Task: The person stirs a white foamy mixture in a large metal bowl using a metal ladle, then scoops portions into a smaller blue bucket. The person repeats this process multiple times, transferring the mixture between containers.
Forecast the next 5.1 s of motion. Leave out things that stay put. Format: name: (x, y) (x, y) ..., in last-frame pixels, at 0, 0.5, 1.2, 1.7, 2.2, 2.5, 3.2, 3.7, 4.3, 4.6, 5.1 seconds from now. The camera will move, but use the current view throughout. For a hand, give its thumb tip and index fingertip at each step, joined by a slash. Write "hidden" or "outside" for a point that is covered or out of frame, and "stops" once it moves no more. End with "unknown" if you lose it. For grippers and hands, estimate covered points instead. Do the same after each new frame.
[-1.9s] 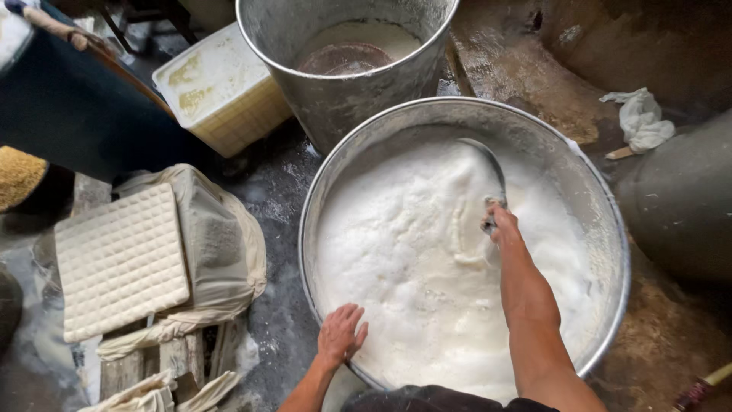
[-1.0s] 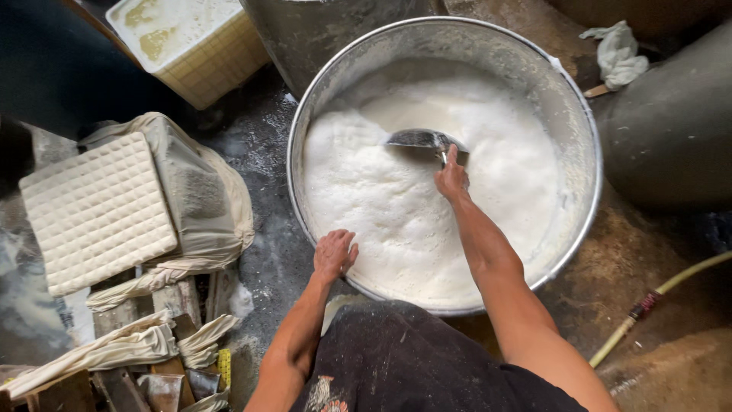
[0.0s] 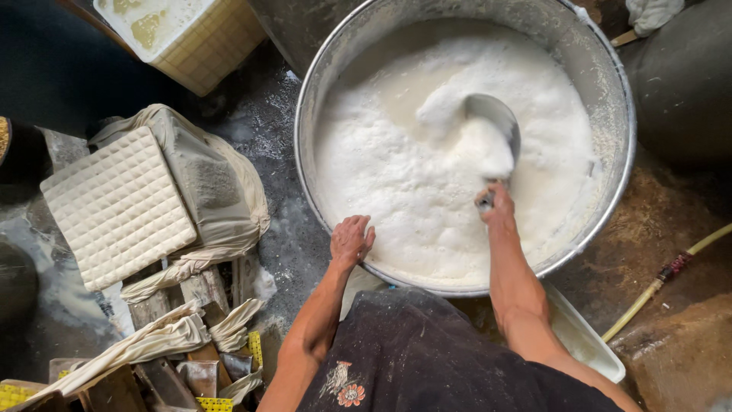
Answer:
wide metal ladle: (492, 132) (405, 72) (451, 131) (510, 162) (491, 132) (443, 77) (441, 114) (492, 157) (478, 134) (443, 73) (386, 93)
left hand: (372, 230)/(367, 219) (374, 239)/(368, 229) (369, 228)/(366, 218) (372, 222)/(369, 212) (372, 231)/(368, 220) (376, 244)/(371, 232) (375, 232)/(369, 221) (359, 226)/(358, 217) (349, 219)/(347, 208) (355, 218)/(351, 208) (358, 228)/(352, 217)
right hand: (490, 177)/(488, 181) (431, 110)/(440, 95) (468, 164)/(485, 132) (525, 210)/(537, 196) (485, 181)/(487, 182) (457, 126)/(462, 117) (457, 142)/(469, 110) (502, 189)/(531, 161) (475, 180)/(479, 176) (453, 121)/(460, 112) (415, 120)/(426, 90)

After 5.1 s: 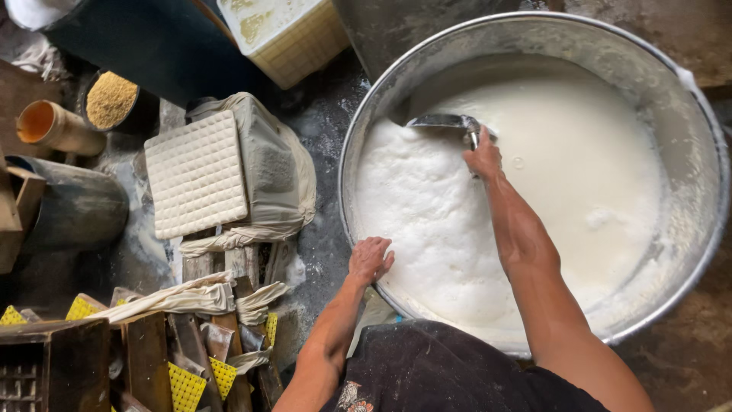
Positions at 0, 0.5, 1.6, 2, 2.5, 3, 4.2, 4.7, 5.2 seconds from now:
wide metal ladle: (441, 124) (492, 169) (515, 134) (449, 114) (491, 165) (561, 217) (439, 120) (485, 172) (518, 227)
left hand: (391, 254)/(388, 243) (385, 245)/(385, 235) (402, 258)/(400, 245) (403, 264)/(398, 251) (405, 264)/(402, 251) (405, 253)/(405, 242) (401, 258)/(396, 245) stops
right hand: (468, 154)/(484, 124) (504, 198)/(527, 166) (515, 181)/(517, 182) (478, 145)/(493, 121) (505, 195)/(523, 163) (563, 262)/(593, 240) (471, 150)/(487, 122) (500, 202)/(516, 173) (511, 255)/(544, 235)

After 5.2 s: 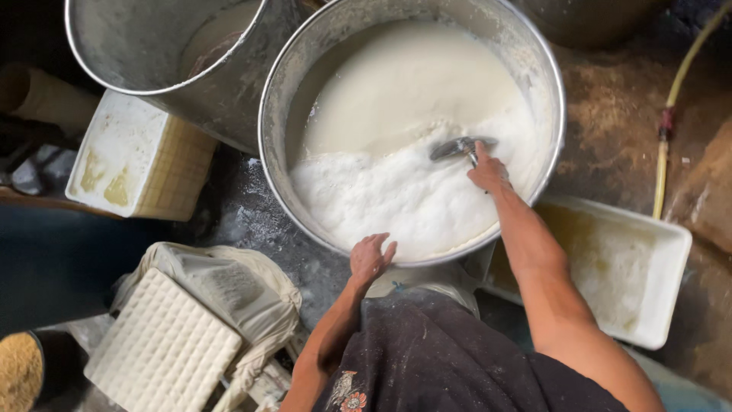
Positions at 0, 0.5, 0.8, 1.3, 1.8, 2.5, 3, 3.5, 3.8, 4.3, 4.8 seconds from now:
wide metal ladle: (460, 149) (439, 182) (641, 219) outside outside outside (554, 312) (511, 204) (671, 261) outside outside
left hand: (396, 244)/(386, 234) (393, 245)/(390, 234) (396, 255)/(392, 241) outside outside (497, 331)/(508, 310) (372, 260)/(364, 241) (376, 268)/(374, 254) (455, 300)/(462, 288) outside outside
right hand: (472, 172)/(480, 140) (474, 231)/(497, 190) (631, 379)/(657, 345) outside outside outside (541, 402)/(534, 407) (517, 268)/(513, 281) (613, 340)/(620, 340) outside outside

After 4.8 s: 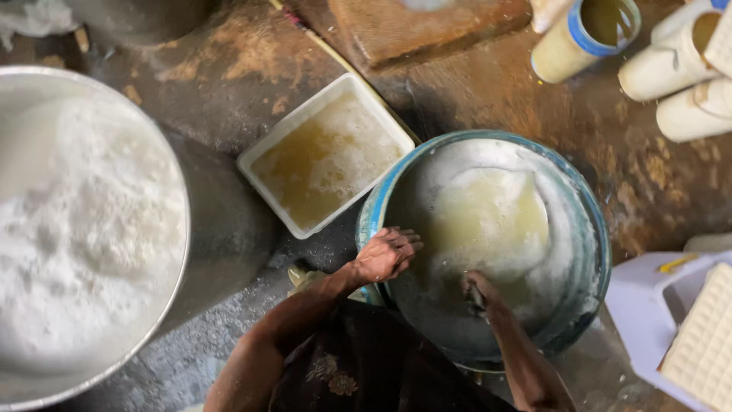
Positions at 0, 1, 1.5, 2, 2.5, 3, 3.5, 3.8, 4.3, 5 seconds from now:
wide metal ladle: (489, 223) (257, 189) (166, 175) (58, 112) (19, 204) (39, 230) (95, 154) (120, 121) (71, 157) (40, 232)
left hand: (406, 262)/(419, 246) (124, 316)/(109, 309) (126, 294)/(118, 296) (137, 291)/(128, 297) (149, 284)/(138, 291) (148, 288)/(141, 296) (130, 283)/(123, 289) (127, 282)/(120, 289) (128, 283)/(118, 290) (142, 285)/(133, 295)
right hand: (467, 272)/(467, 284) (305, 246)/(309, 256) (220, 207)/(221, 208) (119, 122)/(118, 109) (60, 190)/(62, 186) (80, 210)/(46, 195) (136, 142)/(109, 117) (166, 120)/(158, 109) (127, 164)/(132, 165) (73, 214)/(47, 198)

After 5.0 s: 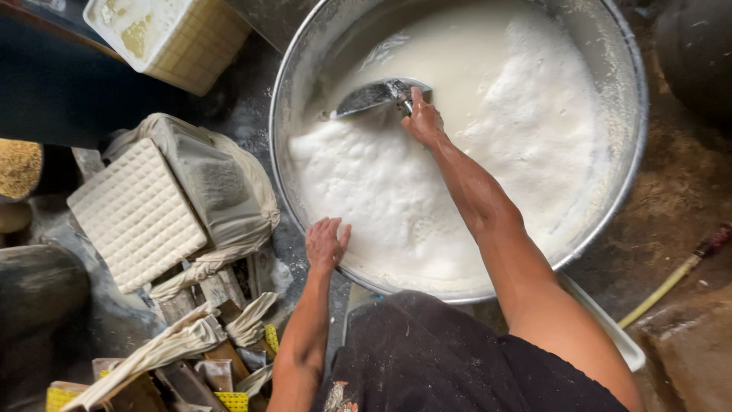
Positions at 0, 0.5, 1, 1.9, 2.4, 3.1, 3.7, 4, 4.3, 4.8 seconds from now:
wide metal ladle: (381, 98) (460, 118) (507, 151) (357, 66) (402, 109) (505, 156) (433, 69) (371, 55) (381, 97) (466, 122)
left hand: (348, 228)/(338, 219) (348, 218)/(343, 210) (346, 214)/(341, 205) (347, 230)/(340, 220) (343, 224)/(338, 215) (341, 217)/(338, 207) (342, 221)/(337, 212) (342, 229)/(337, 218) (345, 231)/(339, 220) (346, 223)/(343, 213)
right hand: (405, 121)/(417, 87) (484, 148)/(503, 114) (523, 204)/(532, 195) (394, 96)/(407, 77) (425, 134)/(438, 100) (519, 204)/(527, 201) (449, 118)/(449, 117) (412, 90)/(418, 74) (405, 115)/(416, 83) (484, 150)/(503, 120)

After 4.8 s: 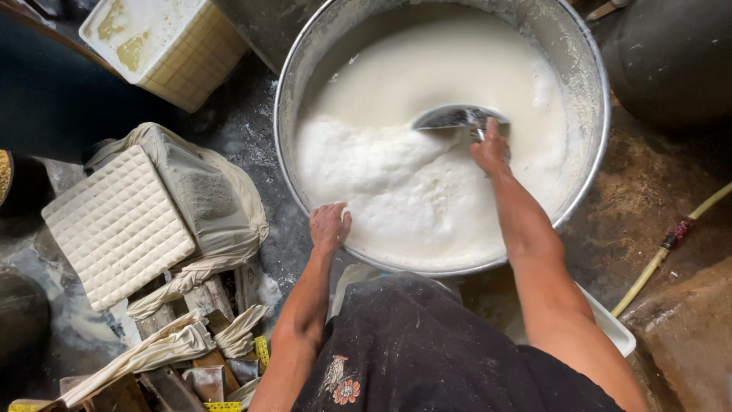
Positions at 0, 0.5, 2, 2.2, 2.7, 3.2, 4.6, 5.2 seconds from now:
wide metal ladle: (459, 119) (497, 149) (435, 111) (465, 121) (492, 155) (427, 93) (453, 154) (427, 200)
left hand: (347, 214)/(344, 205) (345, 206)/(340, 198) (345, 220)/(340, 211) (344, 212)/(339, 203) (347, 207)/(341, 198) (346, 212)/(340, 203) (336, 206)/(334, 190) (340, 211)/(334, 182)
right hand: (476, 145)/(492, 117) (512, 193)/(523, 186) (454, 134)/(466, 105) (482, 149)/(501, 121) (504, 193)/(513, 185) (444, 136)/(444, 140) (456, 174)/(474, 157) (436, 273)/(466, 251)

